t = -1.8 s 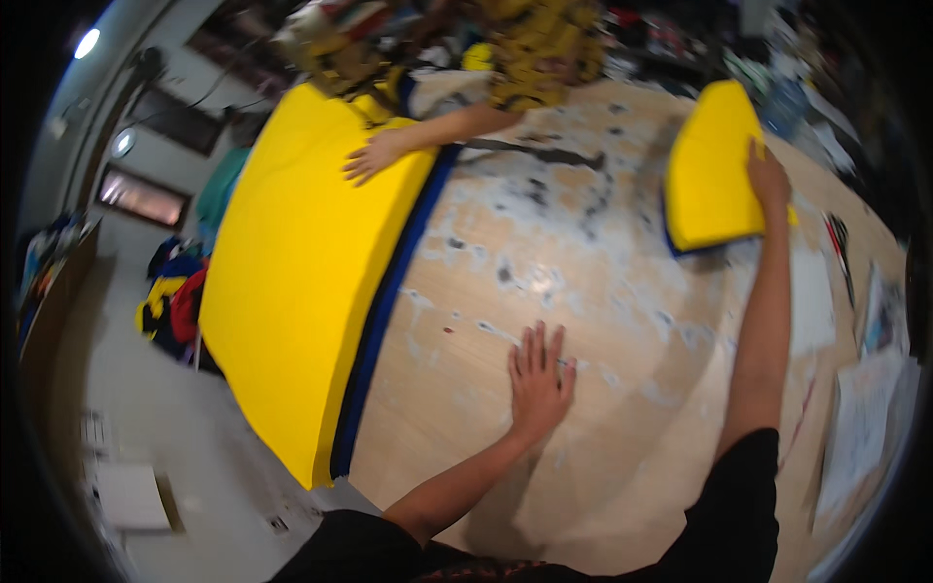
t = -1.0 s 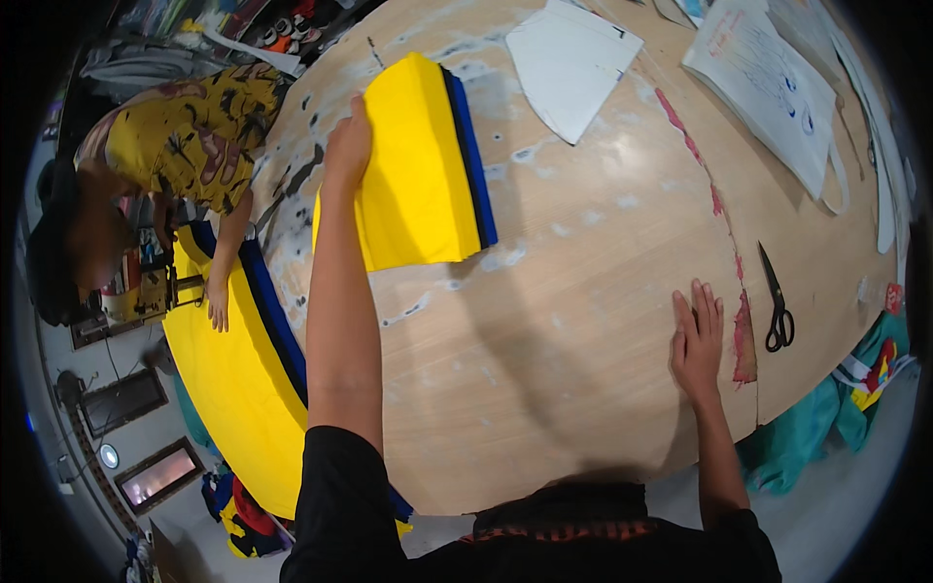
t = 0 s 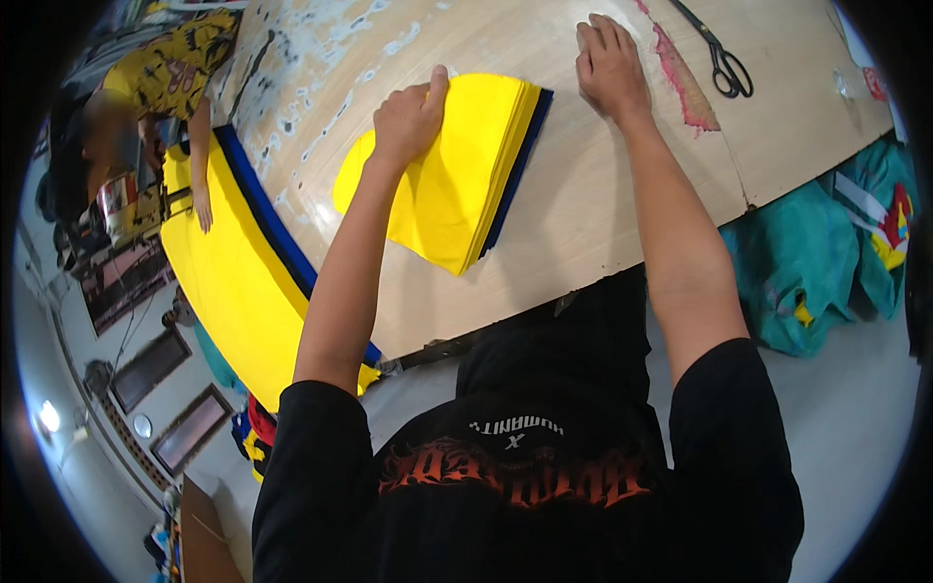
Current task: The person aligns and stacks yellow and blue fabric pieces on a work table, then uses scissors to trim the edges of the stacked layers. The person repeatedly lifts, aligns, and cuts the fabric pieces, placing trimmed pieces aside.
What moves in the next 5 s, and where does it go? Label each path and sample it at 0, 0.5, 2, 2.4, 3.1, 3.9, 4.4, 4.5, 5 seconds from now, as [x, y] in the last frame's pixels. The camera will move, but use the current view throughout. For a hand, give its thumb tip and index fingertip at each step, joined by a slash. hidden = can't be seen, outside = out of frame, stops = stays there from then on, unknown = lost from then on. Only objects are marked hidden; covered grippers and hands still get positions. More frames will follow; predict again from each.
fan-shaped stack of yellow and blue fabric: [449, 172] [486, 217] [469, 178] stops
bunch of yellow fabric scraps: hidden hidden hidden hidden hidden [646, 284] [559, 232] [554, 228] [549, 273]
left hand: [443, 74]/[439, 105] [491, 128]/[491, 126] [520, 225]/[513, 212] [518, 224]/[513, 210] [511, 224]/[507, 208] [547, 214]/[528, 186] [521, 201]/[506, 191] stops
right hand: [586, 51]/[583, 27] [619, 80]/[607, 71] [537, 236]/[552, 208] [536, 218]/[548, 205] [540, 202]/[547, 199] [674, 197]/[669, 193] [543, 220]/[550, 204] [538, 218]/[545, 204] [550, 193]/[555, 188]

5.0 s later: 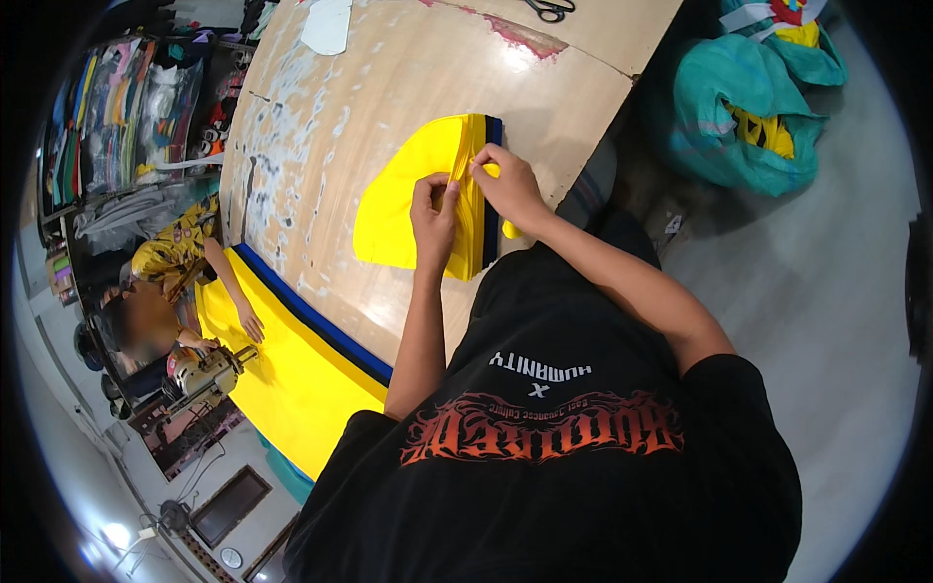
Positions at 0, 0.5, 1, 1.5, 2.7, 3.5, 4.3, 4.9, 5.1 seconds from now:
bunch of yellow fabric scraps: [509, 226] [536, 46] [515, 204] [493, 181] [546, 126] [494, 177] [505, 83] [536, 162] [519, 188]
left hand: [455, 184]/[449, 181] [470, 183]/[454, 172] [466, 181]/[449, 165] [458, 180]/[445, 170] [470, 176]/[451, 160] [466, 177]/[447, 168] [466, 178]/[450, 169] [471, 170]/[448, 155] [463, 172]/[438, 161]
right hand: [472, 166]/[476, 163] [534, 16]/[541, 25] [485, 172]/[489, 163] [475, 181]/[487, 169] [548, 92]/[558, 88] [476, 173]/[486, 163] [506, 64]/[508, 65] [531, 122]/[541, 126] [501, 157]/[504, 148]

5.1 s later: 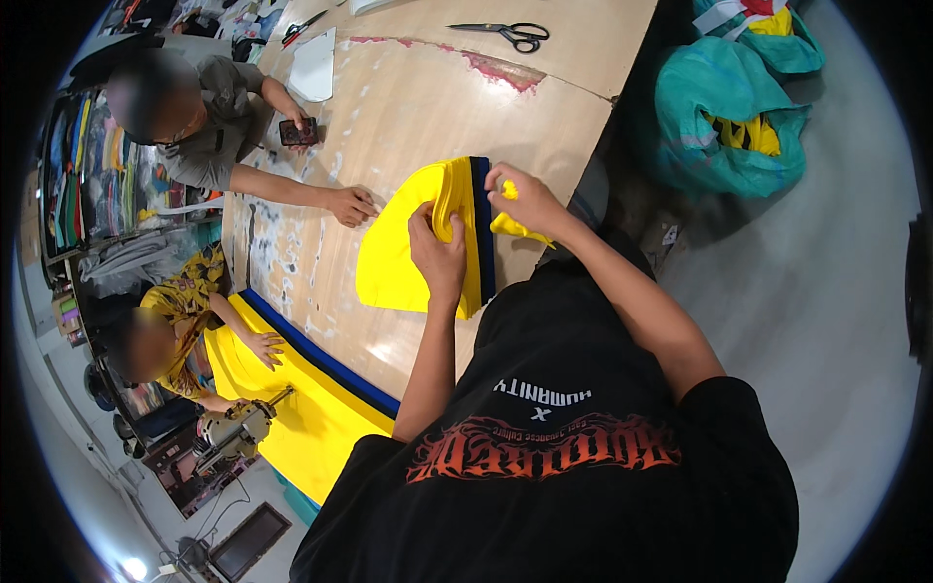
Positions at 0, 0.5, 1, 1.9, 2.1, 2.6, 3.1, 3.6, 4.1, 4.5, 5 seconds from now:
bunch of yellow fabric scraps: [512, 223] [529, 214] [489, 189] [515, 226] [538, 208] [492, 207] [623, 79] [783, 137] [748, 143] [767, 114] hidden
left hand: [456, 212]/[431, 203] [454, 212]/[429, 208] [455, 214]/[431, 208] [461, 209]/[433, 198] [459, 208]/[433, 202] [463, 212]/[435, 204] [466, 210]/[442, 199] [461, 213]/[432, 205] [448, 217]/[417, 222] [456, 222]/[426, 225] [479, 208]/[450, 200]
right hand: [492, 194]/[494, 185] [462, 202]/[469, 181] [468, 157]/[475, 149] [483, 199]/[488, 185] [469, 205]/[478, 193] [474, 165]/[481, 160] [648, 59]/[643, 56] [812, 139]/[802, 127] [762, 127]/[760, 125] [644, 32]/[634, 26] [494, 147]/[485, 143]

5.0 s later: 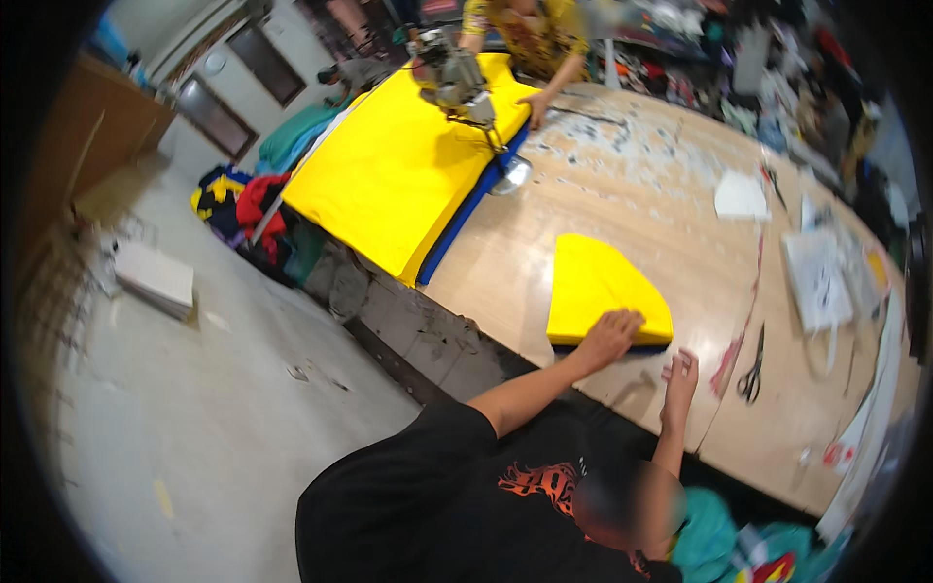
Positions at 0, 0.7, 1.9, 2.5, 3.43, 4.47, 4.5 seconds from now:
left hand: [629, 341]/[640, 318] [650, 340]/[663, 324] [658, 350]/[671, 332] [635, 328]/[658, 314] [634, 327]/[633, 318] [637, 343]/[640, 327] [637, 343]/[641, 327]
right hand: [677, 357]/[679, 349] [677, 378]/[680, 371] [668, 384]/[667, 387] [648, 385]/[647, 384] [642, 356]/[647, 352] [699, 373]/[700, 375] [691, 372]/[693, 374]

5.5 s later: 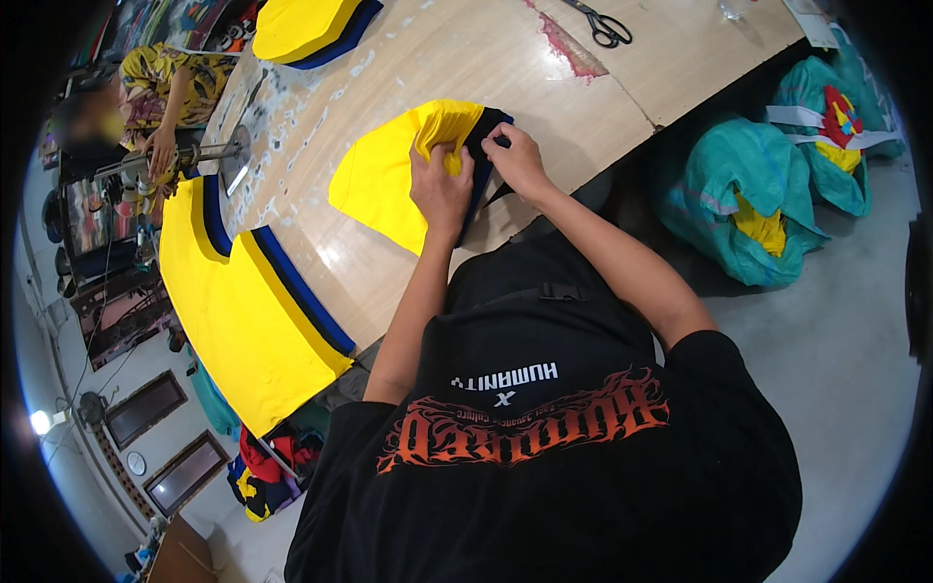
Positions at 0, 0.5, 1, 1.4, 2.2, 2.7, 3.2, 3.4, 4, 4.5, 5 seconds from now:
bunch of dark fabric scraps: [500, 189] [558, 85] [530, 176] [502, 167] [522, 126] [613, 102] [523, 177] [508, 165] [494, 159] [499, 163] [496, 168]
right hand: [485, 141]/[489, 142] [561, 55]/[565, 65] [519, 155]/[519, 150] [492, 161]/[490, 154] [483, 131]/[488, 122] [603, 81]/[602, 87] [509, 154]/[509, 150] [489, 162]/[490, 150] [480, 153]/[482, 136] [488, 154]/[489, 140] [484, 161]/[481, 143]

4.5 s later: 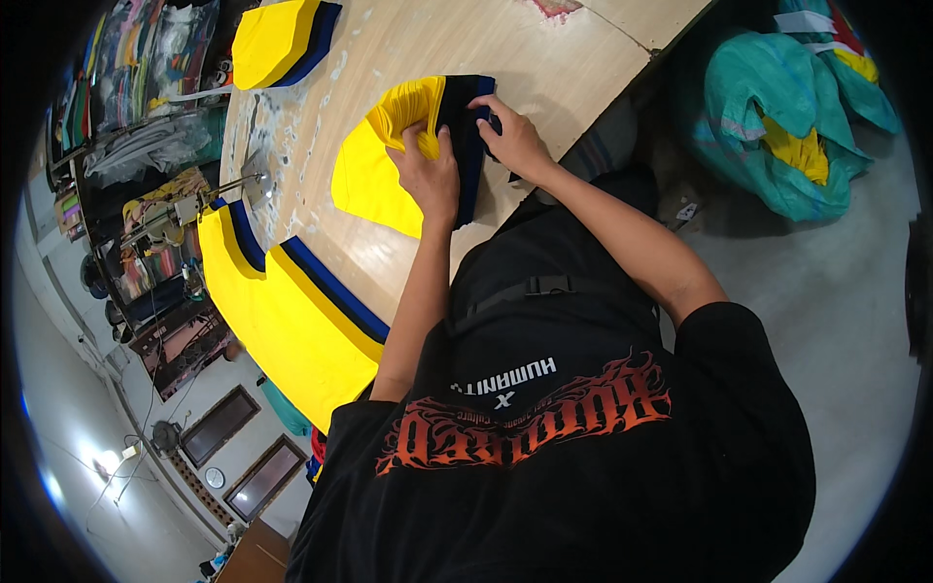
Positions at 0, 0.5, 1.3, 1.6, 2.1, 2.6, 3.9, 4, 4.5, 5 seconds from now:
bunch of dark fabric scraps: [493, 128] [491, 134] [496, 143] [497, 149] [553, 131] hidden hidden hidden hidden hidden
left hand: [445, 130]/[422, 124] [444, 130]/[420, 124] [442, 128]/[418, 123] [442, 129]/[418, 124] [446, 128]/[424, 122] [463, 133]/[443, 125] [496, 112]/[478, 99] [494, 109]/[475, 95] [475, 104]/[449, 91] [464, 114]/[447, 119]
right hand: [479, 122]/[476, 107] [476, 130]/[468, 112] [481, 132]/[470, 110] [483, 131]/[473, 111] [548, 96]/[538, 92] [750, 78]/[746, 70] outside outside [560, 30]/[554, 30] [536, 100]/[512, 63]

